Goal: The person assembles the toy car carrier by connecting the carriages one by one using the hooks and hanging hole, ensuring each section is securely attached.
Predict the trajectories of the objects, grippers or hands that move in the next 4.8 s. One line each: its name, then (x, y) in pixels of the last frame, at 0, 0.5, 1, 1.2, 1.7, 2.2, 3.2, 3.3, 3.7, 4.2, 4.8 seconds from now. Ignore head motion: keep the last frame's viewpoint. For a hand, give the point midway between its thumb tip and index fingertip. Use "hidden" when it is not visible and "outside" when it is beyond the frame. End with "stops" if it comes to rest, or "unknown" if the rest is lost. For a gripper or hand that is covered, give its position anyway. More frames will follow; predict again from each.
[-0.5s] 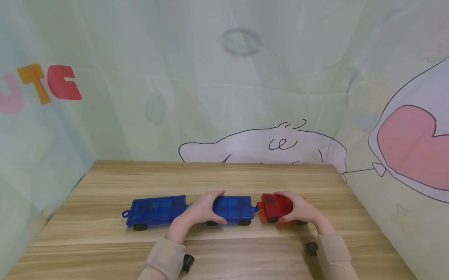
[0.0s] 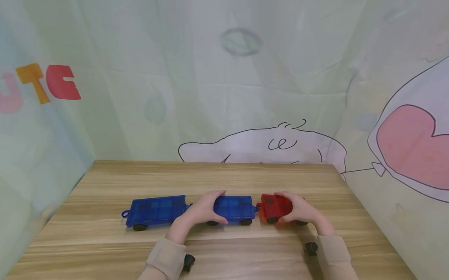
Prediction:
blue toy carriage: (156, 212) (156, 212) (156, 212) (156, 212) (156, 212) (156, 212) (157, 211) (158, 211) (160, 211) (164, 211) (166, 211)
right hand: (267, 205) (267, 206) (267, 206) (267, 206) (249, 200) (217, 202) (212, 207) stops

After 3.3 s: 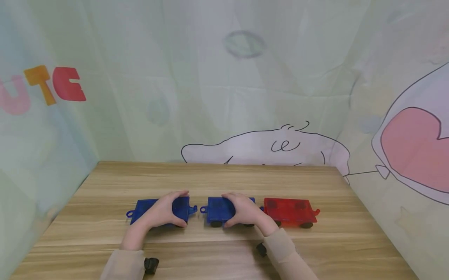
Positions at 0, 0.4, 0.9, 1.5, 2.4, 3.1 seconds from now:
blue toy carriage: (161, 212) (163, 212) (167, 212) stops

